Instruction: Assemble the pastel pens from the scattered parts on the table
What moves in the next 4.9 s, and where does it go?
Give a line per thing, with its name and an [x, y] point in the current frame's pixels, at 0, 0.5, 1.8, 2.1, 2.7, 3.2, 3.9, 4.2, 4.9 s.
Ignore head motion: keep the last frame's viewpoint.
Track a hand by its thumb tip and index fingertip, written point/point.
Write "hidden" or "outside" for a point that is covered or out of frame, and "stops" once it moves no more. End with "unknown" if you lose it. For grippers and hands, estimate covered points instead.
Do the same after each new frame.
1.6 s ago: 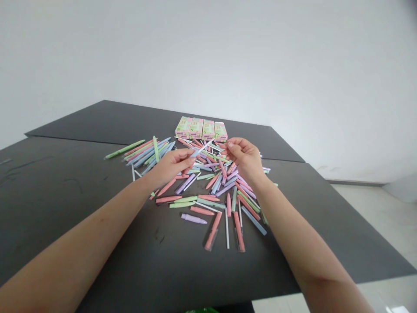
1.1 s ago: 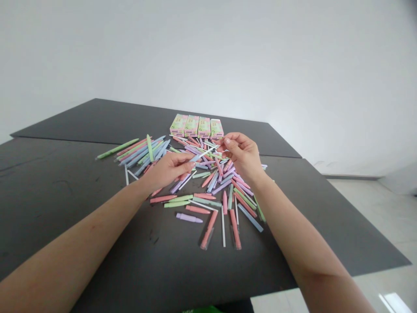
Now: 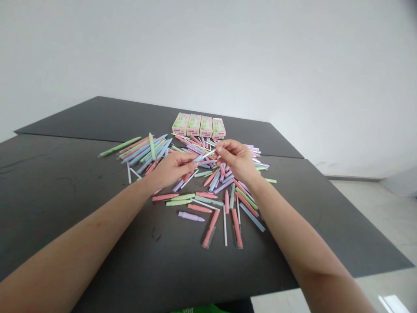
blue pen barrel: hidden hidden hidden hidden hidden hidden [227, 179] [226, 153] [234, 142]
light blue pen piece: hidden hidden [210, 183] [214, 164] [222, 149] [219, 166] [218, 174] stops
left hand: [200, 165]/[206, 165] [200, 166]/[205, 167] [197, 163]/[192, 171] [196, 163]/[194, 169] [194, 164]/[192, 171] [195, 164]/[193, 170] [195, 165]/[194, 170] [196, 165]/[196, 169] [197, 168]/[201, 169]
right hand: [218, 150]/[216, 149] [217, 149]/[215, 149] [213, 184]/[208, 183] [215, 167]/[211, 165] [227, 153]/[223, 149] [227, 167]/[221, 166] [232, 179]/[228, 179] [227, 159]/[227, 158] [233, 143]/[233, 138]

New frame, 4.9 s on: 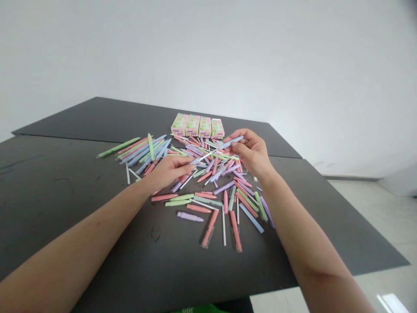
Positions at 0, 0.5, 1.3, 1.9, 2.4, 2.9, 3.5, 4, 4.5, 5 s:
blue pen barrel: [233, 142] [226, 146] [232, 142] [220, 151] [215, 156] [214, 159] [210, 163] stops
right hand: [232, 143]/[232, 139] [226, 148]/[226, 143] [232, 145]/[232, 140] [218, 156]/[218, 150] [212, 161]/[212, 155] [209, 162]/[210, 159] [210, 158]/[213, 169] [213, 161]/[215, 166] [214, 168]/[212, 161] [212, 162]/[213, 169]

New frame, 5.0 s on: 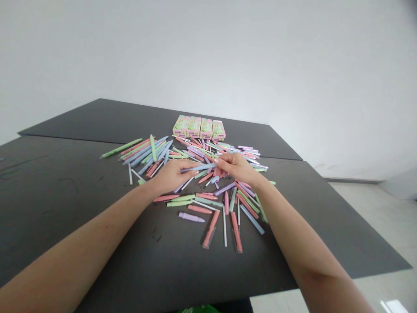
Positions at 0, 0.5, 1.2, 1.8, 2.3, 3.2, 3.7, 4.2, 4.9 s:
blue pen front section with white refill: [198, 168] [197, 166] [194, 166] [163, 153] stops
blue pen barrel: [212, 165] [209, 165] [206, 165] [175, 147] [167, 142] stops
purple pen front section: hidden hidden hidden hidden hidden [189, 177] [199, 170] stops
left hand: [197, 171]/[202, 165] [196, 170]/[200, 164] [192, 168]/[197, 164] [166, 155]/[166, 153] [163, 156]/[162, 150] [189, 180]/[183, 181] [197, 174]/[196, 179] [200, 175]/[200, 178] [203, 170]/[204, 177]
right hand: [213, 163]/[214, 170] [212, 163]/[215, 174] [209, 161]/[213, 173] [199, 190]/[198, 191] [196, 197]/[195, 196] [211, 173]/[205, 174] [203, 168]/[197, 168] [204, 166]/[202, 167] [208, 160]/[205, 159]

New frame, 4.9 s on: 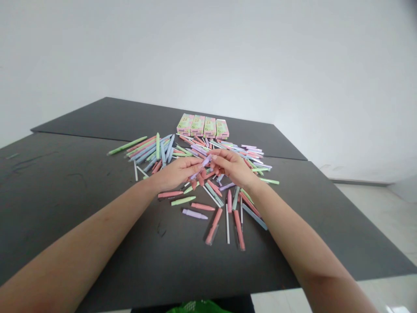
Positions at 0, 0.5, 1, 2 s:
purple pen front section: [203, 165] [212, 162] [211, 164] [194, 150]
left hand: [207, 168]/[208, 174] [207, 172]/[213, 162] [208, 175]/[216, 164] [196, 156]/[197, 156]
right hand: [212, 158]/[209, 157] [219, 151]/[220, 155] [217, 152]/[216, 158] [221, 182]/[224, 186]

